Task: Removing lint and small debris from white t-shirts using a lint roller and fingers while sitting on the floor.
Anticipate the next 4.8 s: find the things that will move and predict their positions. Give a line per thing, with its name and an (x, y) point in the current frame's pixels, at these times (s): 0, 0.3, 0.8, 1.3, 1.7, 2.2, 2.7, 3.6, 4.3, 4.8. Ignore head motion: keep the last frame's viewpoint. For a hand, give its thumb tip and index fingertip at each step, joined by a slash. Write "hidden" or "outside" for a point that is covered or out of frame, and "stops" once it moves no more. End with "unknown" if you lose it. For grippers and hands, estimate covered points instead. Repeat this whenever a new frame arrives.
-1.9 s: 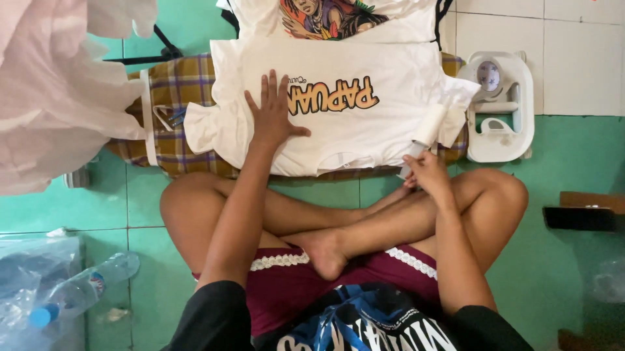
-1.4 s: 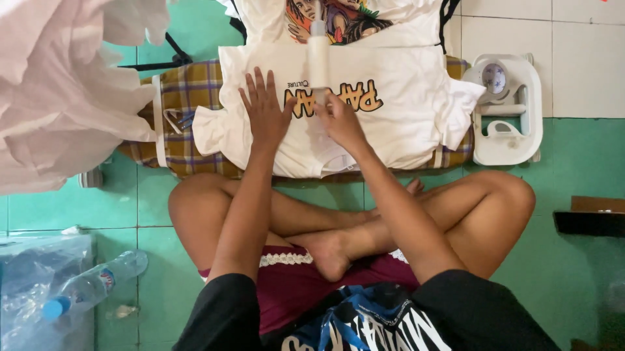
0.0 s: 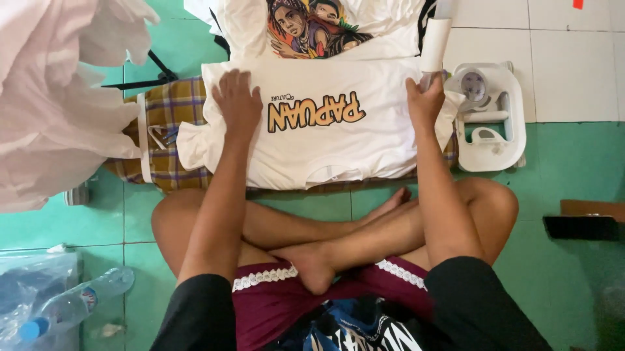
white lint roller: (435, 47) (401, 38) (424, 24) (431, 64) (436, 94) (413, 98) (267, 141) (323, 68) (296, 59) (295, 112)
white t-shirt with PAPUAN lettering and small black logo: (322, 122) (315, 121) (316, 116) (324, 23) (320, 95) (319, 109) (329, 105) (315, 107) stops
left hand: (257, 89)/(249, 75) (233, 77)/(236, 55) (227, 65)/(209, 61) unknown
right hand: (409, 82)/(423, 77) (403, 78)/(409, 67) (418, 63)/(426, 59) (497, 21)/(523, 13) (431, 128)/(443, 126) (403, 130)/(419, 127) (292, 160)/(296, 155) (332, 98)/(332, 103) (310, 83)/(314, 92) (313, 139)/(317, 142)

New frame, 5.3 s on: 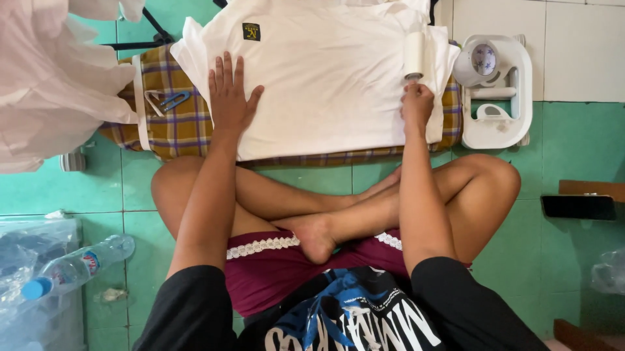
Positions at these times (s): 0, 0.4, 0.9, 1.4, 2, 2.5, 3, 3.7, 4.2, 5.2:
white lint roller: (414, 56) (358, 39) (469, 32) outside outside (411, 71) (457, 74) (451, 80) (521, 52) hidden
white t-shirt with PAPUAN lettering and small black logo: (322, 80) (322, 80) (323, 78) (318, 76) (326, 78) (327, 79) (331, 78) (323, 78) (326, 71) (343, 16)
left hand: (263, 85)/(241, 56) (263, 83)/(242, 56) (262, 82)/(241, 55) (258, 80)/(238, 53) (257, 79)/(236, 51) (260, 86)/(241, 59) (252, 103)/(232, 92) (234, 154)/(219, 144) (216, 120)/(209, 127) outside
right hand: (415, 84)/(405, 91) (352, 76)/(350, 74) (428, 58)/(430, 67) (369, 21)/(388, 21) outside/(465, 2) (410, 114)/(426, 100) (438, 126)/(454, 121) (445, 130)/(455, 127) (470, 98)/(481, 101) unknown

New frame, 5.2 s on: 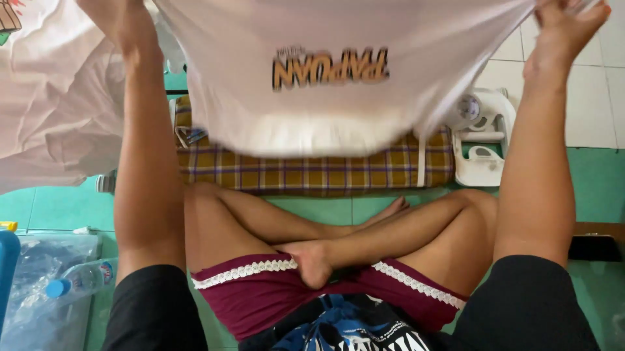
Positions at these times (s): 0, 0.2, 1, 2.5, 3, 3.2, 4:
white lint roller: hidden hidden (466, 129) (432, 91) (428, 37) (411, 35) (306, 80)
white t-shirt with PAPUAN lettering and small black logo: (337, 68) (338, 12) (330, 118) stops
left hand: outside/(131, 7) (145, 4)/(126, 15) (224, 175)/(219, 169) (280, 125)/(258, 102) (279, 122)/(260, 99) (279, 121)/(260, 98) (278, 121)/(257, 95)

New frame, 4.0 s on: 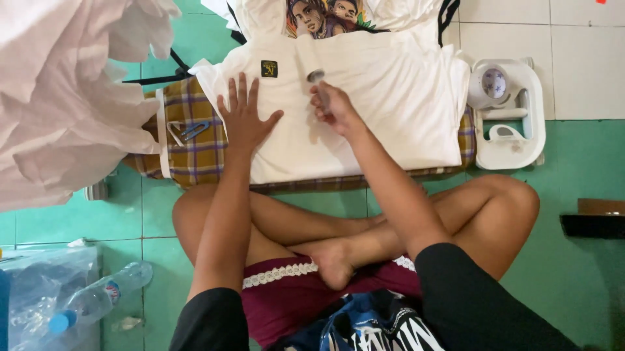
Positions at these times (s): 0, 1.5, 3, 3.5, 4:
white lint roller: (310, 59) (369, 106) (425, 122) (307, 148) (401, 122)
left hand: (282, 110)/(256, 80) (282, 120)/(262, 95) (293, 180)/(276, 112) (301, 177)/(281, 109) (301, 177)/(280, 110)
right hand: (323, 81)/(314, 88) (367, 135)/(362, 136) (409, 154)/(407, 152) (324, 174)/(321, 171) (400, 150)/(401, 150)

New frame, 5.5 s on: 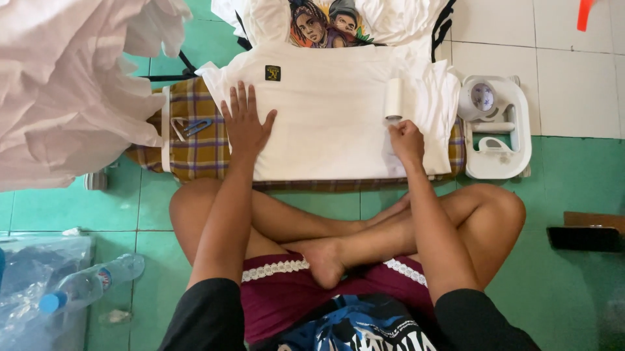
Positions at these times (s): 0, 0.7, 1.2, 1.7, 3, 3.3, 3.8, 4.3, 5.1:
white lint roller: (394, 99) (311, 103) (349, 108) (441, 101) (391, 86) (438, 87) (299, 128) (378, 97) (327, 102)
left hand: (276, 111)/(251, 87) (271, 108)/(259, 89) (269, 110)/(259, 89) (271, 112)/(244, 87) (259, 107)/(245, 83) (260, 107)/(244, 86) (270, 118)/(262, 94) (271, 118)/(263, 94) (277, 114)/(262, 93)
right hand: (390, 128)/(395, 130) (317, 140)/(326, 138) (346, 138)/(352, 143) (427, 131)/(429, 138) (388, 113)/(392, 114) (423, 114)/(426, 115) (321, 155)/(323, 149) (380, 124)/(384, 123) (338, 139)/(342, 128)

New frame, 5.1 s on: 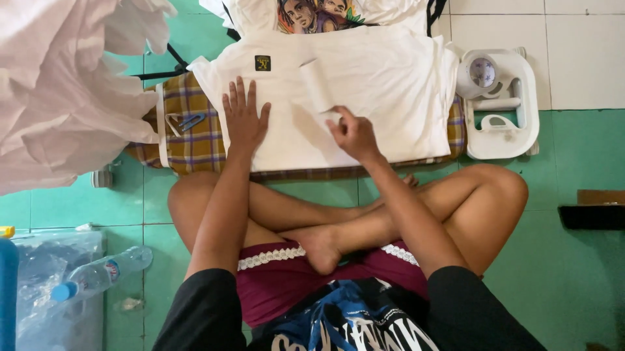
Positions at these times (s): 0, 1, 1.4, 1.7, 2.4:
white lint roller: (316, 87) (434, 61) (318, 87) (337, 81) (436, 46)
right hand: (330, 124)/(333, 113) (414, 92)/(419, 90) (335, 124)/(337, 111) (347, 115)/(353, 111) (409, 91)/(412, 88)

